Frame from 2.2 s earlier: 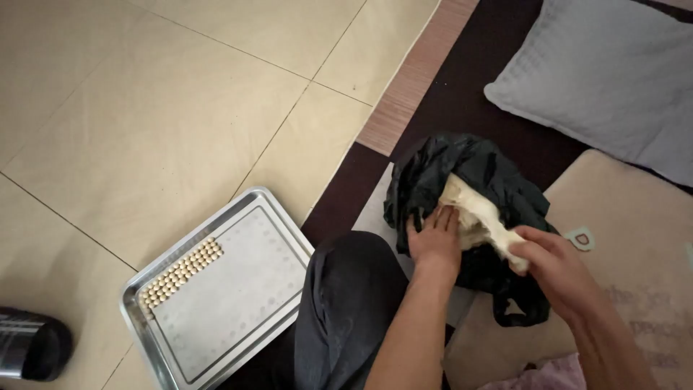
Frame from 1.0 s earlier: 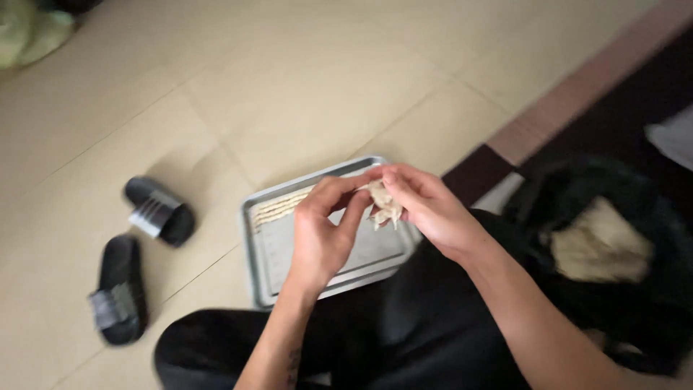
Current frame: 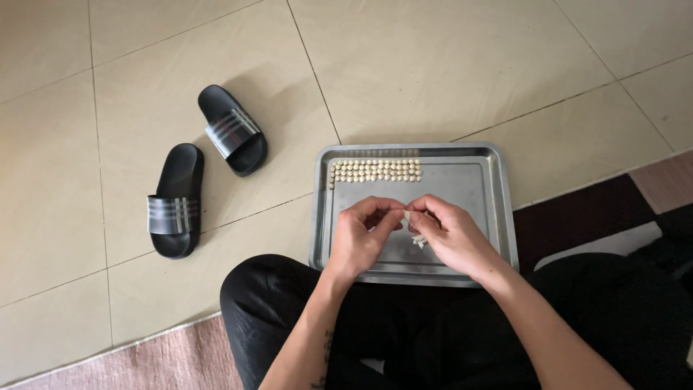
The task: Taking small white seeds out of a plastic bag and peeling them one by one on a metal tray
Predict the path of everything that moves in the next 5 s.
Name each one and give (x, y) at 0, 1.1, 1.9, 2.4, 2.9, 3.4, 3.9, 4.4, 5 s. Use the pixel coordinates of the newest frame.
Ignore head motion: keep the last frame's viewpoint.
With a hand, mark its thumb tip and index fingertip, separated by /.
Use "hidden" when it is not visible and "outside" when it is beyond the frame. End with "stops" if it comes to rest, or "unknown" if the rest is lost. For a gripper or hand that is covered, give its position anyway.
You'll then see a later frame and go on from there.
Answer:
right hand: (412, 217)/(404, 218) (413, 223)/(407, 221) (412, 225)/(406, 218) (419, 219)/(406, 212) (411, 218)/(408, 211) (411, 217)/(409, 208) (411, 212)/(407, 211) (414, 210)/(407, 209) (413, 214)/(410, 203)

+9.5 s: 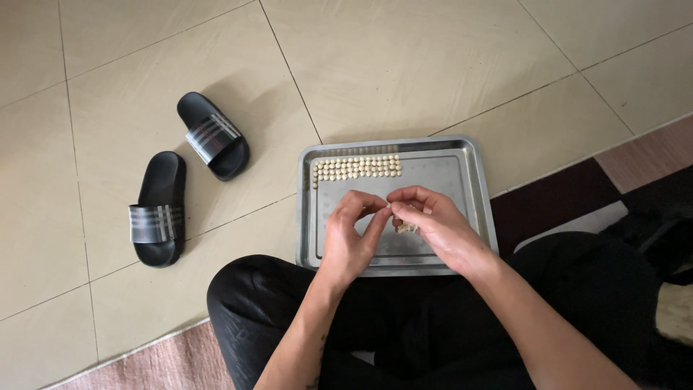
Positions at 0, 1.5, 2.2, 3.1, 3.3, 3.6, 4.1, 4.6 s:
hand-sized lump of pale dough: (406, 225) (402, 225) (405, 224) (408, 227) (409, 227) (408, 206) (400, 216) (398, 218)
tiny white dough ball: (389, 205) (388, 206) (388, 209) (384, 207) (328, 179) (317, 192) stops
left hand: (390, 210)/(386, 206) (385, 208)/(384, 207) (391, 217)/(392, 203) (383, 214)/(383, 204) (329, 184)/(328, 178) (314, 197)/(315, 192) stops
right hand: (391, 207)/(388, 199) (388, 202)/(382, 202) (391, 203)/(385, 196) (394, 206)/(389, 196) (402, 211)/(397, 199) (405, 209)/(404, 183) (393, 206)/(389, 190) (389, 203)/(384, 192)

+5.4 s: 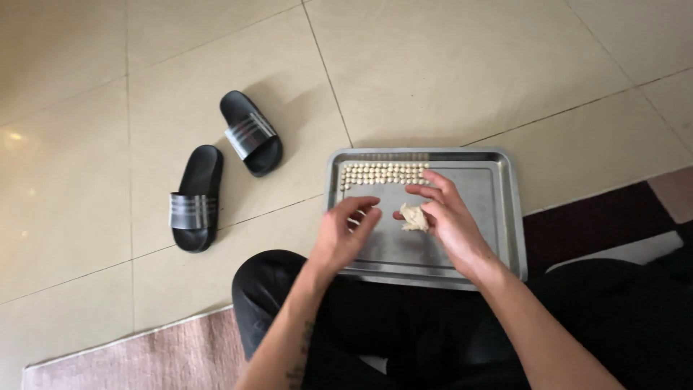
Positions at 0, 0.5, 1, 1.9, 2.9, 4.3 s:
hand-sized lump of pale dough: (414, 218) (403, 220) (413, 219) (426, 227) (429, 239) (421, 235)
left hand: (378, 213)/(377, 202) (395, 218)/(393, 210) (389, 214)/(393, 212) (382, 209)/(390, 199) (396, 215)/(401, 206) (391, 211)/(395, 206)
right hand: (428, 205)/(426, 172) (399, 217)/(411, 174) (398, 219)/(392, 197) (407, 208)/(401, 210) (401, 214)/(399, 211) (403, 203)/(397, 205)

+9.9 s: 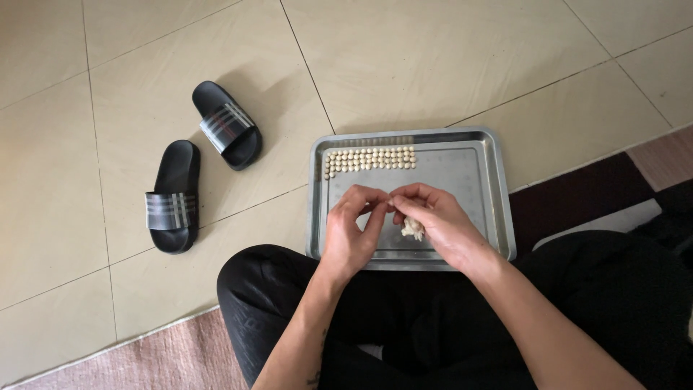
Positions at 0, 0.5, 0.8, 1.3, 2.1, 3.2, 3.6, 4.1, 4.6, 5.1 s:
hand-sized lump of pale dough: (413, 227) (412, 227) (413, 229) (412, 230) (411, 228) (409, 194) (404, 195) (405, 195) (402, 205) (394, 208)
tiny white dough ball: (389, 200) (387, 197) (391, 201) (390, 203) (389, 200) (331, 181) (332, 182) (335, 178) (340, 172) (340, 172)
left hand: (387, 205)/(391, 201) (387, 202)/(386, 196) (386, 204)/(386, 204) (386, 205)/(387, 203) (388, 204)/(391, 197) (333, 188)/(332, 183) (335, 186)/(334, 181) (331, 177)/(333, 170) (395, 214)/(392, 200) (371, 197)/(372, 196)
right hand: (394, 199)/(391, 198) (392, 199)/(390, 195) (392, 196)/(388, 198) (392, 199)/(388, 200) (393, 201)/(388, 195) (413, 191)/(404, 188) (409, 185)/(396, 189) (403, 192)/(399, 187) (396, 207)/(391, 183) (394, 212)/(382, 196)

